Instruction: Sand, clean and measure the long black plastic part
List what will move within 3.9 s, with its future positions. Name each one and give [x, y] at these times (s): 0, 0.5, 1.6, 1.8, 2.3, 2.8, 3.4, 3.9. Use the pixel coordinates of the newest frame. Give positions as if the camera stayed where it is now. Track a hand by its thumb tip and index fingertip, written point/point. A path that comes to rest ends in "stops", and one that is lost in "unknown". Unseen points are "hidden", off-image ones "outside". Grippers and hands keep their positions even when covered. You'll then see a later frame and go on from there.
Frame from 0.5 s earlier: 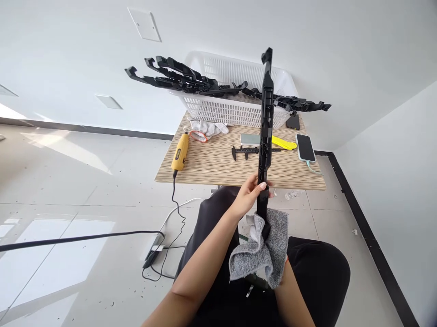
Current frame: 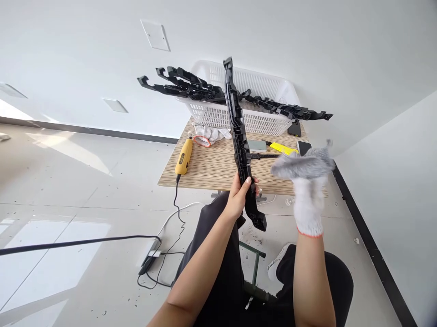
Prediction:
long black plastic part: [240, 145] [250, 150] [235, 157] [240, 157] [233, 152] [233, 152] [231, 154] [244, 160]
grey cloth: hidden [240, 159] [250, 168] [222, 165] stops
black caliper: [259, 156] [259, 156] [259, 156] [259, 156] [255, 159] [254, 159] [264, 146] [269, 145]
left hand: [251, 177]/[251, 173] [250, 173]/[255, 172] [241, 170]/[243, 164] [243, 173]/[245, 168] [239, 173]/[240, 168] [241, 172]/[242, 167] [239, 171]/[240, 166] [250, 174]/[250, 171]

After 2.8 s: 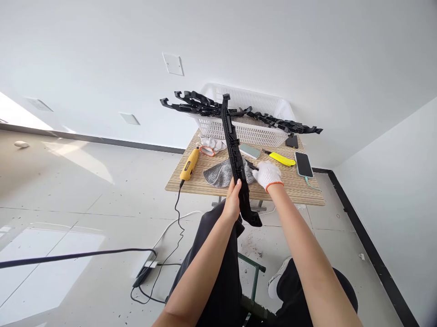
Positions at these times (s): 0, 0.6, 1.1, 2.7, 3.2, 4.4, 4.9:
long black plastic part: [235, 161] [233, 163] [245, 168] [245, 166] [246, 166] stops
black caliper: [254, 167] [262, 155] [268, 154] [256, 160] [259, 160] [261, 159] [259, 157]
left hand: [242, 179]/[242, 175] [240, 178]/[241, 174] [250, 181]/[250, 179] [248, 180]/[248, 172] [250, 181]/[251, 174] [251, 180]/[252, 177] [251, 181]/[252, 178]
right hand: [256, 171]/[261, 168] [263, 166]/[265, 166] [268, 167]/[269, 160] [254, 175]/[266, 163] [259, 169]/[263, 168] [261, 172]/[265, 162] [260, 170]/[266, 158]

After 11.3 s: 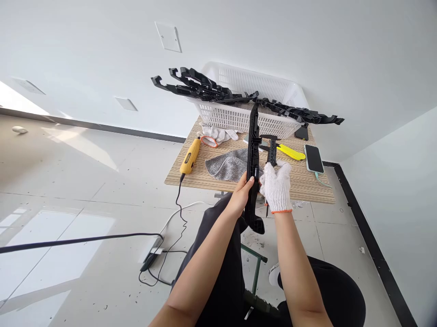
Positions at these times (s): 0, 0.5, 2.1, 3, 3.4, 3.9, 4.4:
long black plastic part: [253, 162] [253, 162] [250, 160] [250, 160] [250, 160] [252, 165] outside
black caliper: [272, 156] hidden hidden [269, 200] [268, 198] [281, 165] [281, 165]
left hand: [256, 177]/[258, 173] [256, 176]/[257, 173] [252, 183]/[257, 173] [252, 184]/[257, 173] [253, 182]/[256, 172] [260, 170]/[259, 168] [248, 61]/[254, 64]

